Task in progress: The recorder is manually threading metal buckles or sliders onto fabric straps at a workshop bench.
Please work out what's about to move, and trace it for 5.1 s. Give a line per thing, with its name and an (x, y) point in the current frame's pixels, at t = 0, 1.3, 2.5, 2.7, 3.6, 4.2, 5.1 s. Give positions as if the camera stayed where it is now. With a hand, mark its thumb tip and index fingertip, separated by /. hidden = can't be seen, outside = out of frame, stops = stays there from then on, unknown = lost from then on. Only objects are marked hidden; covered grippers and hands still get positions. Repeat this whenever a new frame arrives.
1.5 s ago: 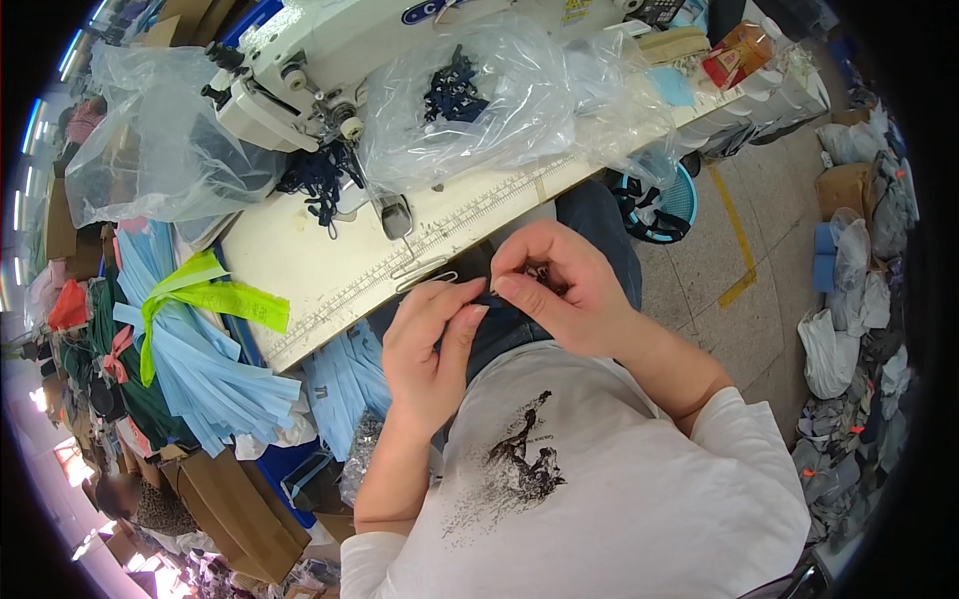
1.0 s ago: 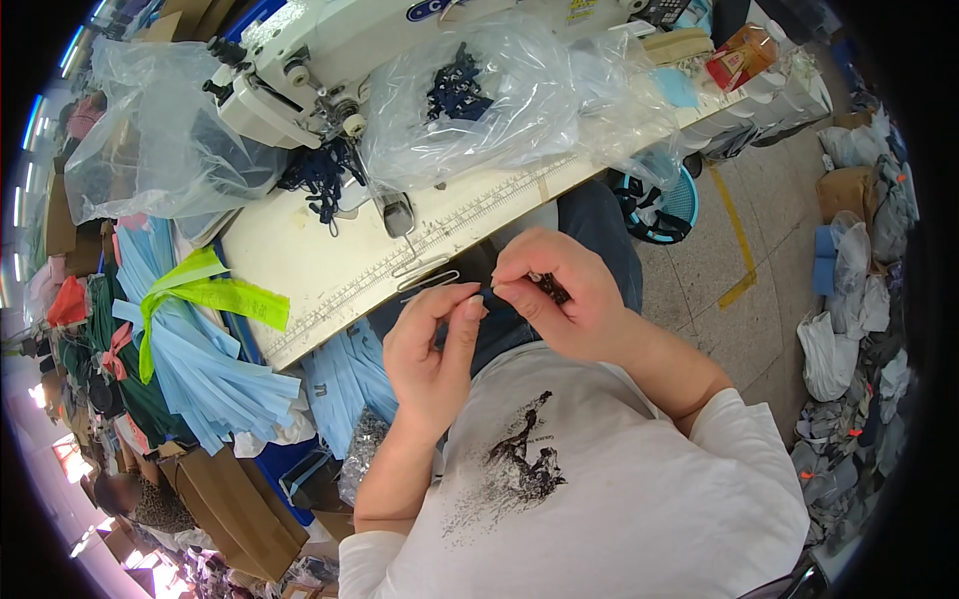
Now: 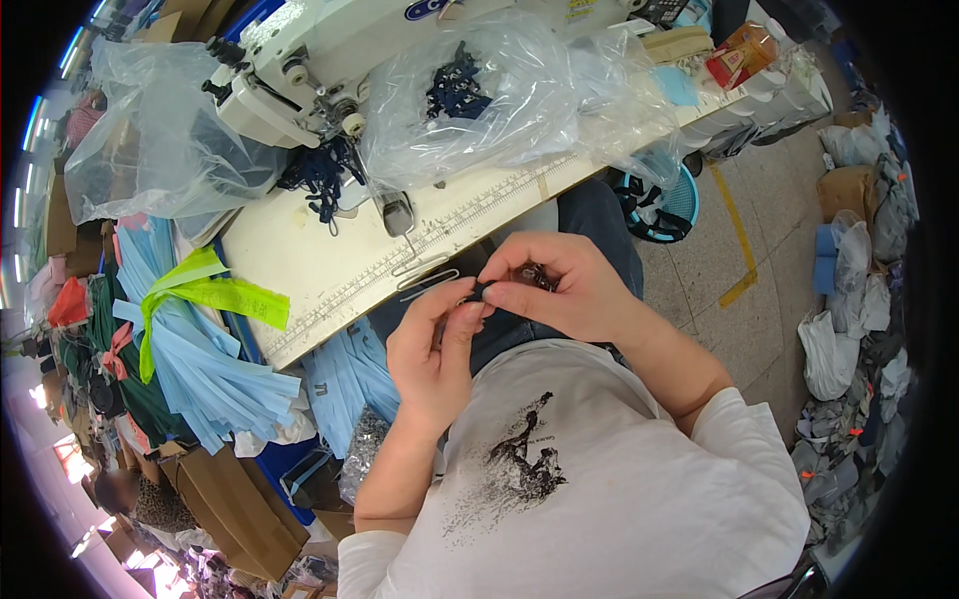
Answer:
navy cord loop: hidden hidden hidden hidden (330, 207) (378, 293) (471, 311)
small metal slider: hidden hidden hidden hidden (514, 276) (501, 288) (476, 304)
handful of metal sliders: (533, 276) hidden hidden hidden (543, 302) (546, 316) (517, 289)
left hand: (475, 308)/(470, 291) (443, 330)/(452, 312) (465, 308)/(446, 290) (458, 315)/(440, 301) (328, 218)/(323, 221) (352, 293)/(351, 268) (458, 320)/(450, 317)
right hand: (500, 301)/(495, 286) (502, 248)/(493, 254) (487, 249)/(481, 255) (487, 244)/(481, 250) (530, 265)/(518, 273) (514, 282)/(485, 280) (495, 306)/(474, 296)

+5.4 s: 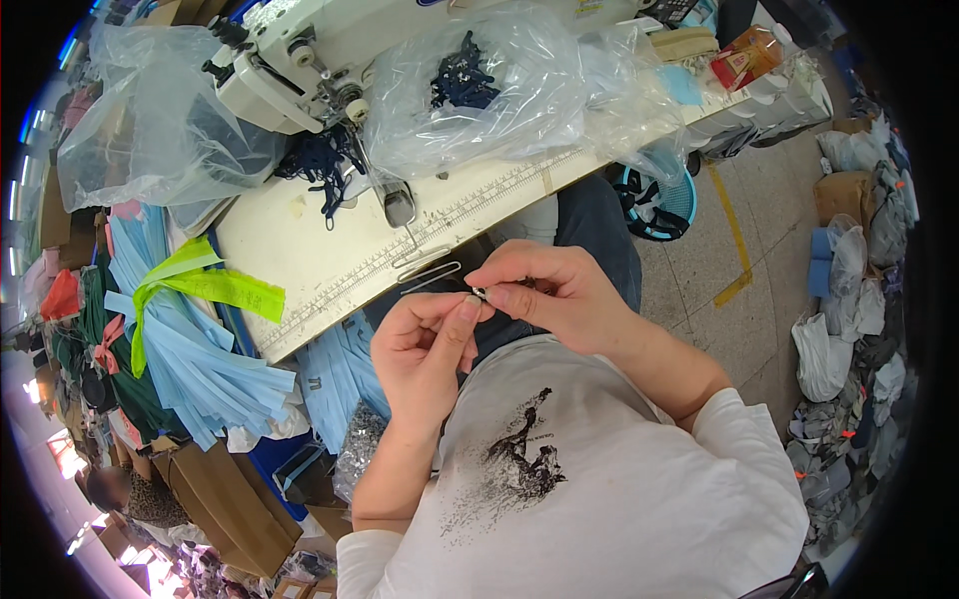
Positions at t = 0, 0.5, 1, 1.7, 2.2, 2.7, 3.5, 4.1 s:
navy cord loop: (475, 299) (473, 301) (473, 302) (479, 300) (482, 303) (478, 322) (478, 293) (470, 295)
small metal slider: (478, 292) (479, 297) (480, 299) (482, 294) (483, 297) hidden hidden (457, 305)
handful of metal sliders: (527, 283) (526, 279) (533, 281) (536, 273) (528, 271) (525, 263) (529, 272) (536, 276)
left hand: (464, 311)/(462, 302) (475, 315)/(458, 290) (471, 313)/(459, 294) (476, 319)/(470, 292) (480, 312)/(466, 298) (498, 353)/(485, 313) (472, 315)/(463, 291) (464, 321)/(445, 289)
right hand: (497, 295)/(475, 282) (498, 302)/(480, 286) (501, 310)/(484, 295) (504, 302)/(488, 283) (499, 289)/(491, 284) (501, 272)/(499, 263) (497, 302)/(490, 277) (496, 295)/(493, 290)

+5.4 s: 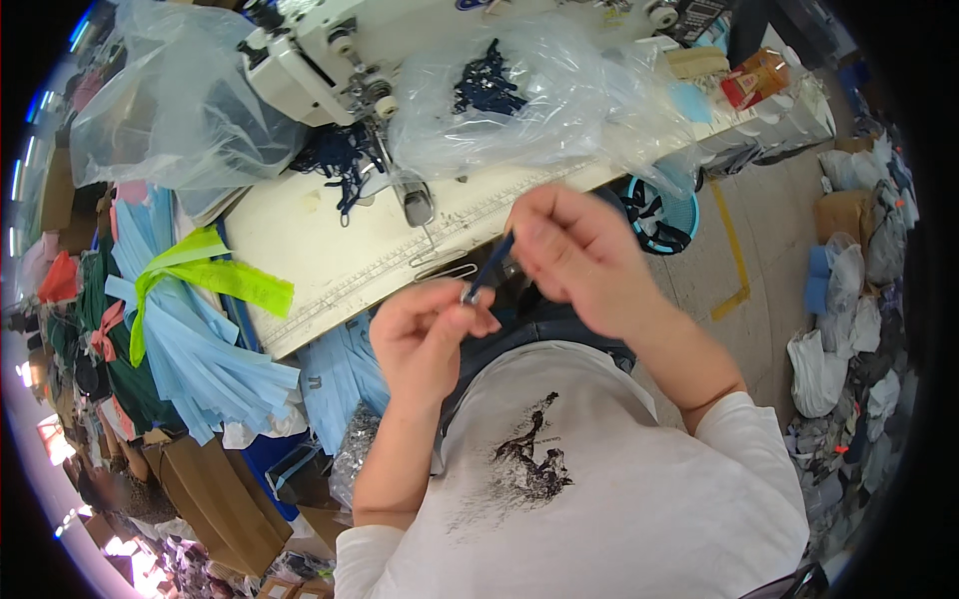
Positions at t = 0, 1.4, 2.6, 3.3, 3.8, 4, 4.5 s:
navy cord loop: hidden (339, 223) (407, 292) (483, 309) (484, 309) (487, 309) (495, 307)
small metal slider: hidden hidden (498, 324) (498, 305) (489, 303) (485, 303) (496, 303)
left hand: (461, 314)/(453, 285) (315, 213)/(311, 214) (405, 304)/(396, 268) (473, 319)/(471, 310) (474, 319)/(472, 308) (475, 318)/(472, 307) (485, 318)/(484, 306)
right hand: (526, 221)/(516, 236) (637, 555)/(613, 537) (508, 321)/(478, 326) (509, 293)/(493, 303) (505, 294)/(487, 299) (498, 300)/(481, 306) (506, 292)/(495, 296)

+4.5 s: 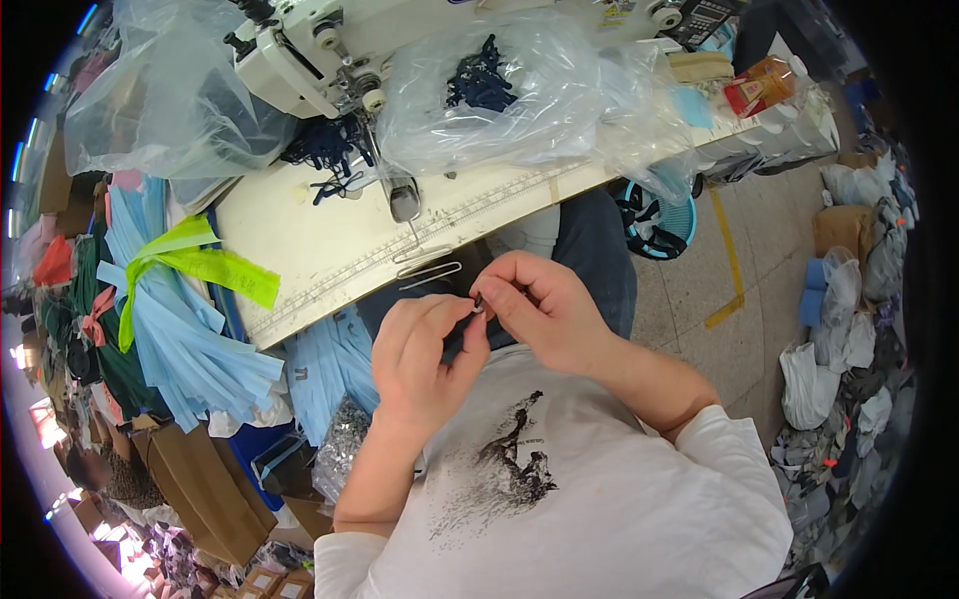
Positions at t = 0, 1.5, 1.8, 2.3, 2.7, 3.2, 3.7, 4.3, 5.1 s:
navy cord loop: hidden hidden hidden hidden hidden hidden (324, 193) (375, 303) (441, 352)
small metal slider: (478, 302) hidden (452, 312) (469, 322) (449, 334) hidden hidden hidden hidden
handful of metal sliders: hidden (528, 296) (527, 294) hidden hidden hidden hidden (545, 320) (538, 293)
left hand: (467, 317)/(464, 305) (470, 325)/(465, 303) (467, 320)/(454, 294) (473, 335)/(465, 315) (454, 349)/(442, 323) (335, 200)/(323, 185) (309, 183)/(307, 181) (354, 285)/(348, 258) (473, 338)/(471, 320)
right hand: (489, 291)/(478, 295) (488, 310)/(485, 301) (487, 317)/(486, 307) (507, 274)/(503, 285) (496, 270)/(486, 284) (541, 167)/(523, 162) (523, 268)/(505, 285) (520, 278)/(495, 287) (513, 310)/(512, 297)

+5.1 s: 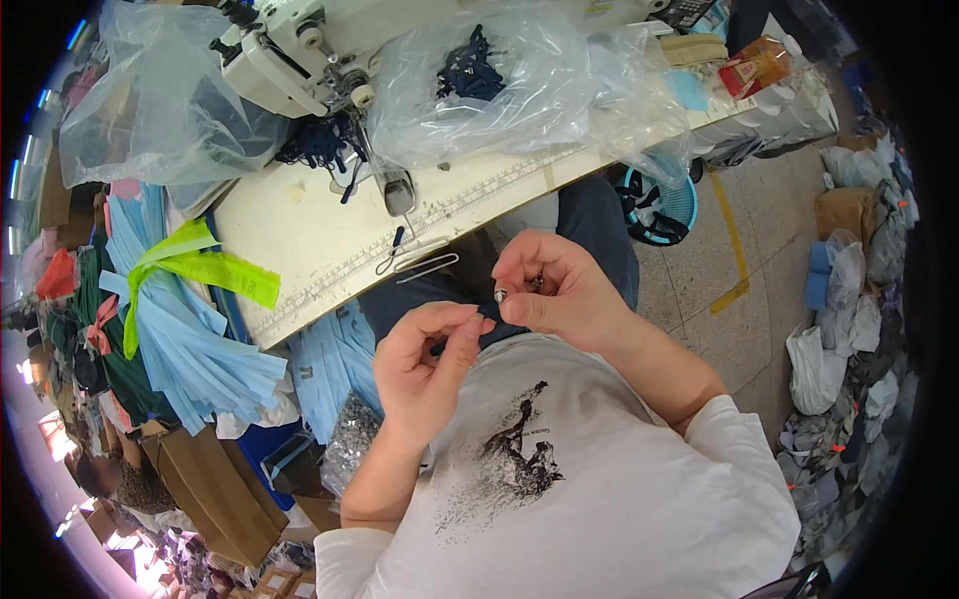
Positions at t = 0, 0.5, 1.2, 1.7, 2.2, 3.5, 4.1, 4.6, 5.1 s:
navy cord loop: (441, 344) (446, 349) (443, 330) hidden hidden (489, 302) (485, 316) (483, 286) (470, 292)
small metal slider: (501, 295) (490, 299) (479, 288) (485, 288) (484, 290) (470, 292) (482, 291) (471, 304) (458, 294)
left hand: (472, 330)/(469, 311) (477, 322)/(472, 310) (467, 308)/(465, 298) (467, 310)/(467, 294) (468, 308)/(470, 296) (469, 314)/(459, 287) (484, 323)/(472, 298) (481, 313)/(469, 297) (476, 306)/(465, 279)
right hand: (510, 300)/(510, 287) (503, 286)/(495, 296) (491, 295)/(485, 285) (493, 305)/(492, 287) (493, 306)/(487, 291) (505, 272)/(495, 281) stops

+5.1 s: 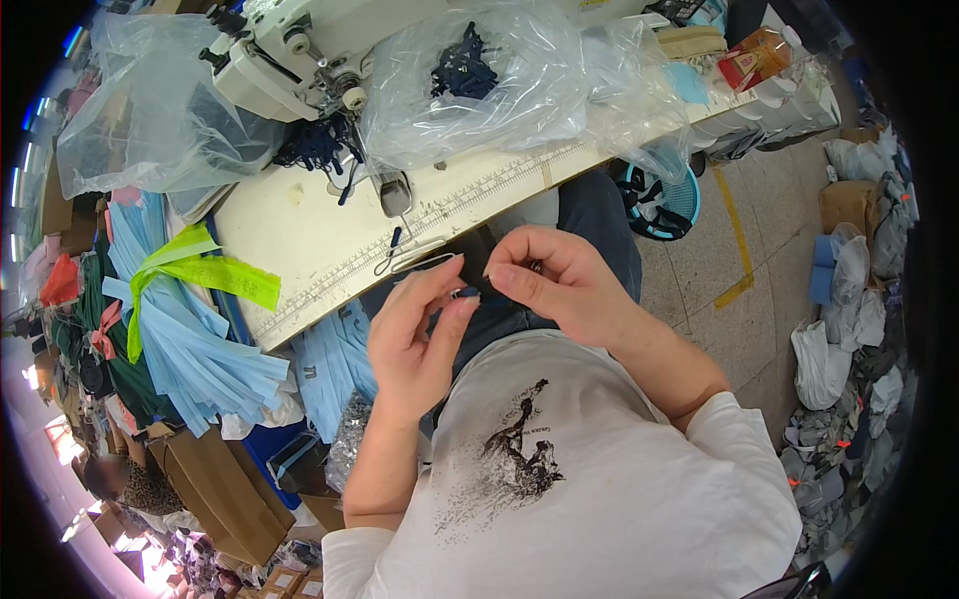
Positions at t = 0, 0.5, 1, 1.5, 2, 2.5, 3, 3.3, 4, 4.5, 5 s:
navy cord loop: (468, 292) (475, 290) (480, 289) (496, 266) (485, 274) (484, 286) (460, 295) hidden hidden hidden hidden
navy cord loop: (393, 246) (393, 246) (393, 246) (393, 246) (393, 246) (393, 246) (393, 246) (393, 246) (350, 262) (383, 278) (431, 301)
small metal slider: (456, 294) (464, 293) (472, 293) (474, 294) (466, 307) (460, 308) (434, 326) hidden hidden hidden hidden
small metal slider: hidden hidden hidden hidden hidden hidden hidden hidden (529, 277) (509, 309) (505, 287)
left hand: (473, 306)/(462, 279) (475, 312)/(466, 289) (475, 310)/(466, 283) (478, 310)/(470, 285) (471, 322)/(458, 299) (465, 319)/(458, 299) (438, 334)/(427, 308) (335, 287)/(329, 268) (350, 287)/(343, 284) (401, 327)/(400, 309) (434, 307)/(435, 286)
right hand: (505, 276)/(493, 278) (499, 293)/(492, 284) (499, 299)/(494, 287) (520, 249)/(509, 246) (513, 242)/(501, 247) (517, 268)/(505, 262) (494, 261)/(485, 255) (522, 51)/(511, 48) (542, 261)/(523, 272) (519, 303)/(501, 299) (516, 289)/(507, 275)

